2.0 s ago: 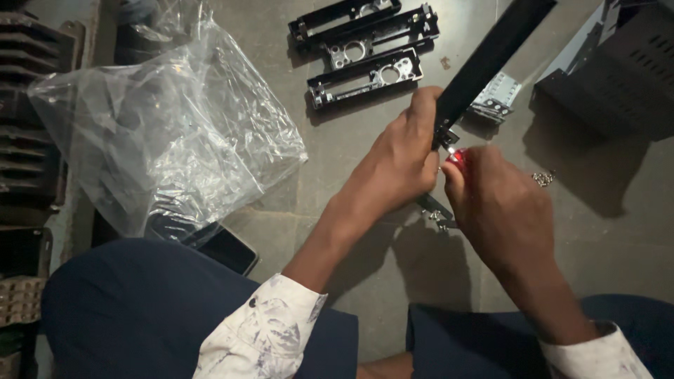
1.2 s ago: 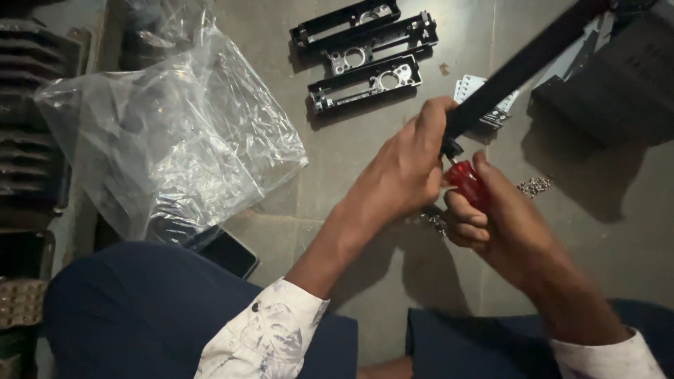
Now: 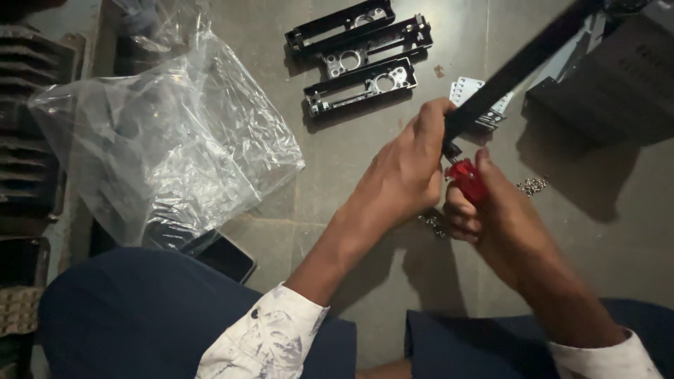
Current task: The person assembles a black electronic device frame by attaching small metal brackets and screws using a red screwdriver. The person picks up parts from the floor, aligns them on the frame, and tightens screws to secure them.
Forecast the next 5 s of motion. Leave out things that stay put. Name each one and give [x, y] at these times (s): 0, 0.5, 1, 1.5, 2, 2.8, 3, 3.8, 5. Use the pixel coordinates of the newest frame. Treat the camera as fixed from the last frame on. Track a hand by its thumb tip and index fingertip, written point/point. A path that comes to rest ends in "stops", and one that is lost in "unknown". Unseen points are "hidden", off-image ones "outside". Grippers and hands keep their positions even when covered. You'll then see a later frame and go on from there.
red stubby screwdriver: [467, 180] [455, 185] [441, 185] [450, 182] [442, 208] [455, 243] hidden hidden [438, 280]
black plastic faceplate frame: [516, 69] [507, 80] [512, 91] [485, 93] [492, 129] [397, 102] [402, 100] [420, 116] [337, 174]
small black button cap: hidden hidden hidden hidden hidden [427, 192] [427, 192] hidden [419, 218]
left hand: [428, 158]/[446, 105] [424, 168]/[435, 108] [423, 168]/[440, 115] [416, 171]/[427, 118] [417, 199]/[433, 151] [416, 175]/[379, 139] [417, 176]/[394, 142] [367, 161]/[413, 170] [381, 223]/[380, 172]
right hand: [465, 165]/[447, 179] [457, 165]/[447, 183] [446, 177]/[441, 191] [435, 187]/[454, 179] [452, 200]/[440, 211] [447, 246]/[462, 232] [444, 230]/[457, 213] [438, 205]/[439, 188] [420, 235]/[424, 219]

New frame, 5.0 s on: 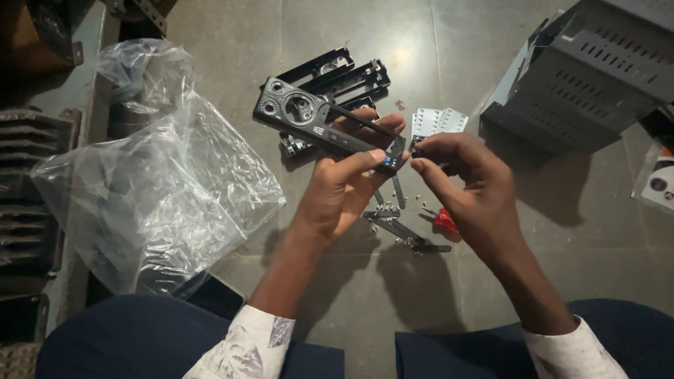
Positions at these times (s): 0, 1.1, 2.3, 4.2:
black plastic faceplate frame: [330, 124] [341, 148] [263, 142] [263, 142]
left hand: [377, 157]/[370, 112] [376, 151]/[383, 137] [276, 141]/[235, 90] [337, 162]/[359, 144]
right hand: [417, 168]/[419, 151] [389, 192]/[402, 159] [445, 183]/[451, 178] unknown

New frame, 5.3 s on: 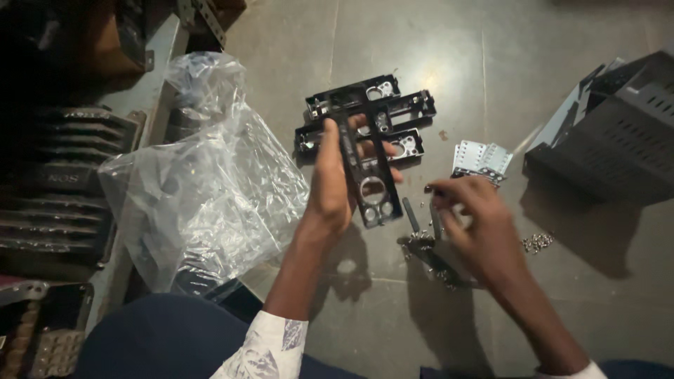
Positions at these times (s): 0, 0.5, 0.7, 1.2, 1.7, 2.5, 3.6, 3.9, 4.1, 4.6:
black plastic faceplate frame: [365, 163] [417, 205] [433, 229] [419, 208] [407, 188] [477, 49] [413, 68] [374, 62] [401, 66] [406, 54]
small switch with blue stem: [435, 191] [472, 186] [458, 192] [444, 191] [456, 142] [469, 147] [418, 142] [413, 140] [409, 139] [408, 152]
left hand: [326, 120]/[371, 119] [395, 167]/[412, 157] [415, 194]/[413, 159] [392, 157]/[399, 162] [404, 133]/[424, 177] [437, 86]/[455, 75] [449, 153]/[426, 105] [417, 127]/[394, 86] [434, 141]/[412, 96] [438, 161]/[417, 103]
right hand: [440, 208]/[435, 189] [496, 192]/[485, 177] [469, 205]/[469, 182] [451, 207]/[450, 175] [473, 158]/[485, 126] [494, 165]/[500, 132] [499, 190]/[514, 162] [493, 229]/[487, 214] [462, 235]/[452, 216] [434, 222]/[444, 211]

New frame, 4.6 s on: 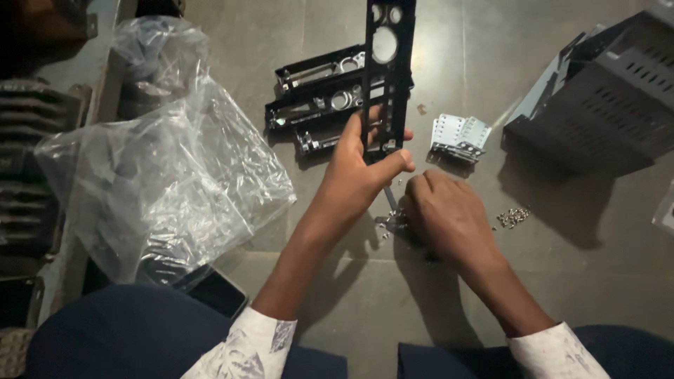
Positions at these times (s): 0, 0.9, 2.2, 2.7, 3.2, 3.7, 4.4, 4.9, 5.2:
black plastic faceplate frame: [386, 79] [436, 101] [309, 48] [372, 41] [394, 45] [395, 42] [419, 49] [456, 65] [467, 71]
small switch with blue stem: [389, 148] [417, 169] hidden [385, 121] [402, 128] [402, 126] [407, 137] [415, 149] [416, 157]
left hand: [410, 155]/[394, 112] [438, 181]/[427, 132] [351, 118]/[342, 98] [399, 127]/[388, 89] [415, 136]/[402, 100] [419, 133]/[403, 97] [427, 147]/[417, 107] [437, 167]/[426, 116] [437, 171]/[426, 118]
right hand: [409, 199]/[416, 191] [441, 173]/[437, 157] [426, 157]/[413, 161] [462, 135]/[442, 135] [473, 127]/[467, 127] [436, 149]/[434, 133] [452, 145]/[452, 132] [443, 155]/[441, 142] [442, 161]/[440, 146]

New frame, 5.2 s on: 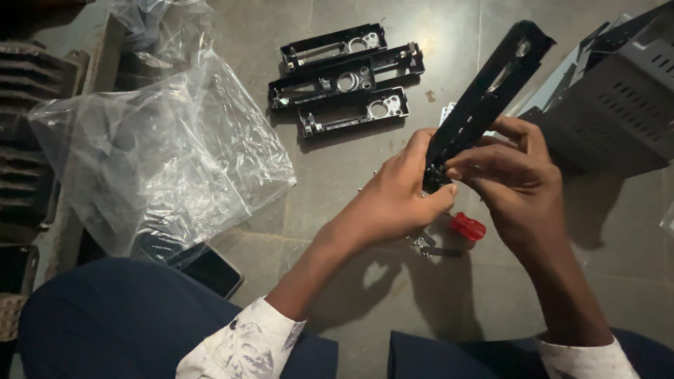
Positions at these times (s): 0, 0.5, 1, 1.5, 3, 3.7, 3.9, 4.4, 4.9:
black plastic faceplate frame: [485, 103] [486, 114] [491, 120] [489, 118] [489, 118] [474, 120] [468, 116] [457, 111] [518, 151]
small switch with blue stem: [435, 173] hidden hidden hidden hidden [431, 186] [429, 182] [435, 180] hidden
left hand: [454, 188]/[445, 138] [444, 191]/[437, 139] [440, 199]/[439, 145] [433, 197]/[439, 141] [443, 198]/[437, 146] [446, 199]/[438, 159] [451, 198]/[441, 166] [453, 193]/[445, 155] [440, 191]/[449, 139]
right hand: [457, 177]/[456, 164] [448, 180]/[448, 173] [450, 177]/[451, 170] [450, 168]/[456, 159] [453, 170]/[464, 159] [452, 177]/[470, 169] [458, 177]/[473, 166] [462, 172]/[473, 164] [483, 151]/[458, 166]

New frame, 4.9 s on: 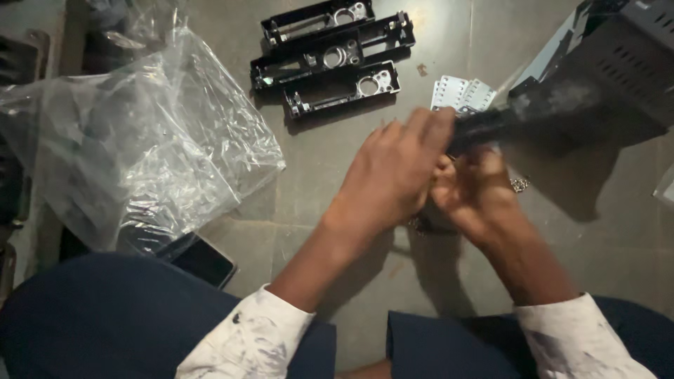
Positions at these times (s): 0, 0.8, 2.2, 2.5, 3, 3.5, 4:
black plastic faceplate frame: [511, 118] [370, 41] [412, 72] [420, 72] stops
left hand: [435, 162]/[443, 109] [396, 112]/[376, 78] [429, 151]/[419, 117] [433, 157]/[422, 120] [435, 158]/[425, 121] stops
right hand: [477, 122]/[453, 138] [447, 157]/[429, 140] [432, 169]/[435, 137] [434, 169]/[435, 145] stops

